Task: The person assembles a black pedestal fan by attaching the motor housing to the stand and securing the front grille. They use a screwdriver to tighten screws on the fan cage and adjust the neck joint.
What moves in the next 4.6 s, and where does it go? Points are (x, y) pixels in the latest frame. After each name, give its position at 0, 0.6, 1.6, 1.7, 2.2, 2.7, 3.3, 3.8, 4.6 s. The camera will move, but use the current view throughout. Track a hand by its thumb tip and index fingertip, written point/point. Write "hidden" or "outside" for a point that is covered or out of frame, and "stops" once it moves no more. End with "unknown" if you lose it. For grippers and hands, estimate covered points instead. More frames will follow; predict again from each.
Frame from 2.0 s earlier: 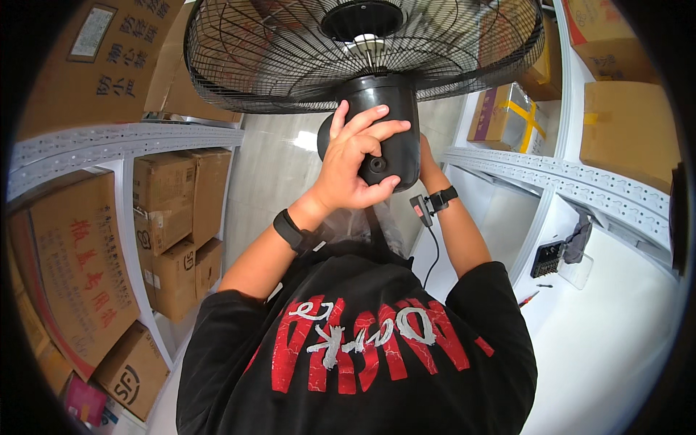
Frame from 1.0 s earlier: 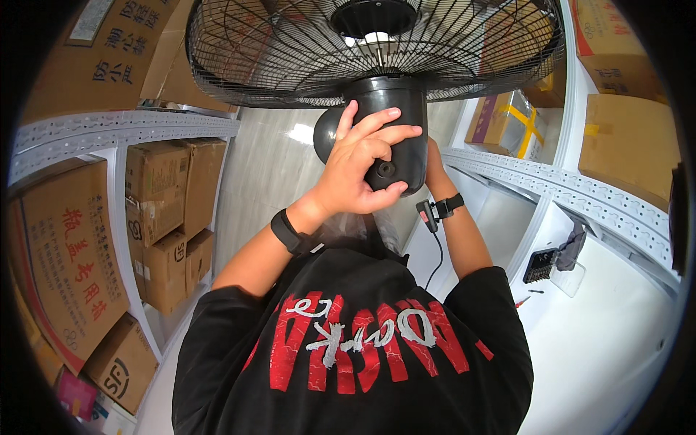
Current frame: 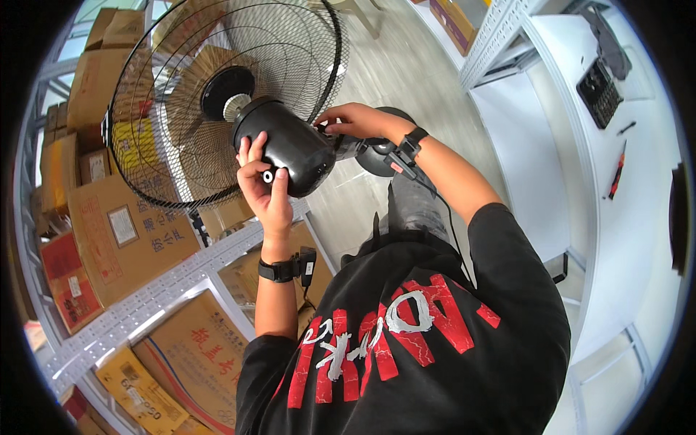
black pedestal fan: (257, 120) (254, 120) (248, 112) (250, 109) (252, 117) (255, 120) (256, 112) (259, 110) (269, 102)
left hand: (282, 167)/(267, 166) (292, 169)/(268, 159) (298, 154)/(255, 128) (304, 153)/(256, 123) (319, 156)/(281, 134) (332, 158)/(304, 142) (321, 159)/(285, 135) (314, 152)/(283, 127) (320, 150)/(290, 126)
right hand: (325, 133)/(314, 125) (308, 126)/(312, 124) (323, 128)/(316, 121) (324, 128)/(317, 121) (326, 128)/(316, 120) (329, 128)/(317, 120) (339, 127)/(324, 115) (342, 123)/(328, 114) (348, 120)/(334, 108)

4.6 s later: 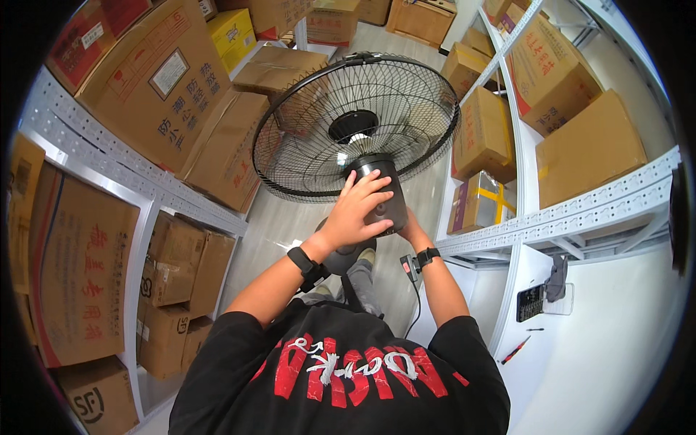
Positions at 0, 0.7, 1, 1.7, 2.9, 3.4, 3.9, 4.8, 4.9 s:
black pedestal fan: (368, 161) (365, 162) (365, 163) (360, 161) (351, 174) (350, 174) (338, 176) (337, 192) (338, 194)
left hand: (389, 225)/(390, 196) (385, 225)/(388, 197) (384, 225)/(387, 198) (368, 216)/(378, 190) (371, 237)/(367, 204) (364, 234)/(357, 203) (323, 205)/(328, 212) (330, 218)/(326, 224) (334, 219)/(328, 224)
right hand: (380, 216)/(377, 201) (372, 221)/(374, 196) (369, 222)/(368, 202) (369, 200)/(364, 198) (361, 200)/(359, 217) (364, 213)/(364, 211) (361, 206)/(361, 216) (365, 232)/(360, 217) (363, 232)/(360, 221)

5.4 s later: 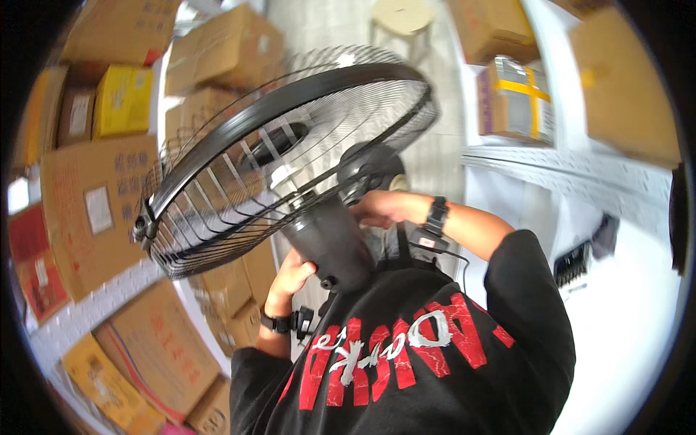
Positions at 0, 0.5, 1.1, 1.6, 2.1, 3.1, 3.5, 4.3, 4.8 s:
black pedestal fan: (309, 204) (300, 162) (289, 168) (292, 168) (312, 218) (290, 203) stops
red and black screwdriver: (557, 306) (557, 306) (550, 297) (570, 310) (545, 311) (152, 126) (158, 100) (183, 87) (197, 89)
left hand: (307, 265)/(319, 235) (290, 199)/(310, 178) (282, 191)/(300, 169) (278, 198)/(295, 171) (280, 256)/(270, 240) (150, 182)/(136, 152) (154, 174)/(148, 155) (155, 170)/(153, 151) (158, 165)/(156, 145)
right hand: (345, 211)/(357, 226) (481, 225)/(482, 224) (547, 289)/(548, 294) (567, 304)/(563, 306) (541, 299)/(542, 292) (255, 84)/(229, 48) (253, 54)/(219, 41) (249, 39)/(231, 35) (264, 40)/(251, 36)

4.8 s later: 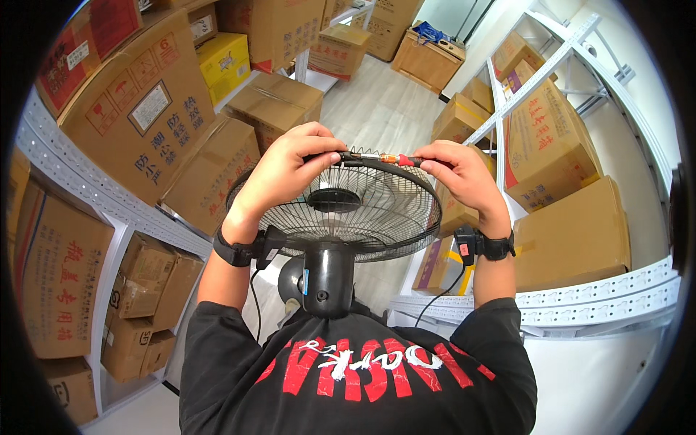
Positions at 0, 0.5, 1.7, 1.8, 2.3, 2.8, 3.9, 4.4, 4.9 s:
right hand: (423, 166)/(415, 159) (419, 166)/(419, 154) (414, 162)/(416, 166) (411, 166)/(415, 161) (414, 168)/(419, 158) (410, 169)/(419, 160) (406, 167)/(413, 160) (404, 167)/(419, 156) (409, 165)/(419, 152)

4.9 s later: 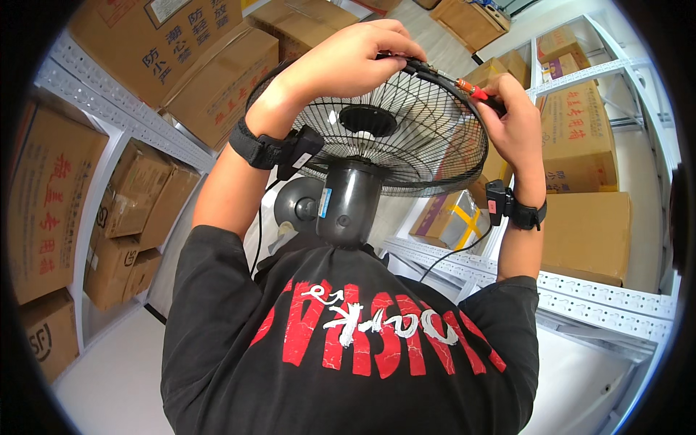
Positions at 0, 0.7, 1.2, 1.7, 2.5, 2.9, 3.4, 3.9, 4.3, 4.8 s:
black pedestal fan: (358, 162) (363, 162) (363, 160) (364, 160) (362, 161) (360, 162) (361, 161) (339, 144) (335, 129) (349, 148)
red and black screwdriver: (477, 94) (470, 95) (472, 95) (471, 94) (463, 87) (472, 95) (466, 92) (473, 106) (394, 220) (337, 236)
left hand: (401, 62)/(421, 59) (393, 65)/(414, 59) (394, 65)/(416, 58) (394, 67)/(418, 61) (393, 64)/(416, 59) (398, 66)/(421, 61) (393, 63)/(417, 58) (377, 66)/(420, 67) (347, 84)/(416, 64) (320, 76)/(427, 72)
right hand: (474, 101)/(488, 92) (467, 100)/(473, 92) (468, 100)/(478, 87) (469, 101)/(482, 94) (466, 97)/(475, 87) (467, 99)/(474, 86) (465, 99)/(471, 86) (480, 117)/(482, 102) (383, 202)/(410, 198) (329, 215)/(367, 234)

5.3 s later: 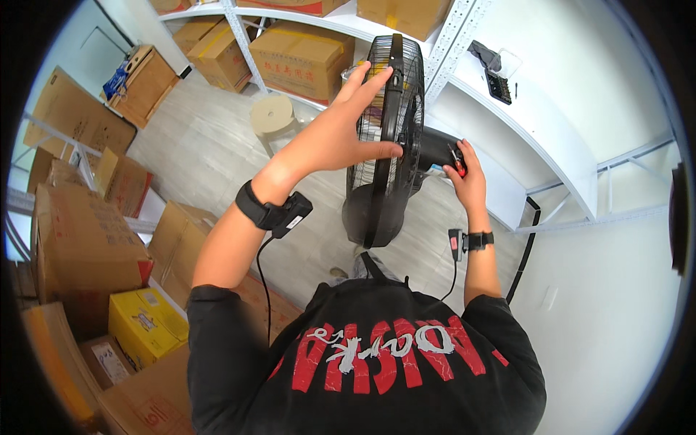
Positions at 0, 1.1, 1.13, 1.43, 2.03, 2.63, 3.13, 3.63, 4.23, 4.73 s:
black pedestal fan: (400, 152) (413, 67) (414, 65) (419, 52) (408, 33) (397, 36) (406, 65) (408, 62) (406, 62) (398, 63)
red and black screwdriver: (459, 164) (524, 147) (522, 143) (510, 69) (452, 21) (446, 22) (439, 40) (436, 44) (444, 51) (444, 54)
left hand: (392, 151)/(390, 70) (407, 52)/(428, 45) (410, 49)/(431, 42) (429, 35)/(459, 34) (455, 5)/(461, 16) (448, 5)/(453, 18) (441, 29)/(445, 35) (441, 33)/(445, 38) (446, 37)/(449, 43) (445, 35)/(451, 42)
right hand: (445, 169)/(460, 143) (518, 136)/(517, 138) (519, 131)/(519, 133) (509, 71)/(514, 66) (448, 36)/(460, 41) (435, 43)/(448, 40) (425, 92)/(450, 99) (427, 93)/(447, 91) (425, 88)/(441, 90) (426, 82)/(440, 84)

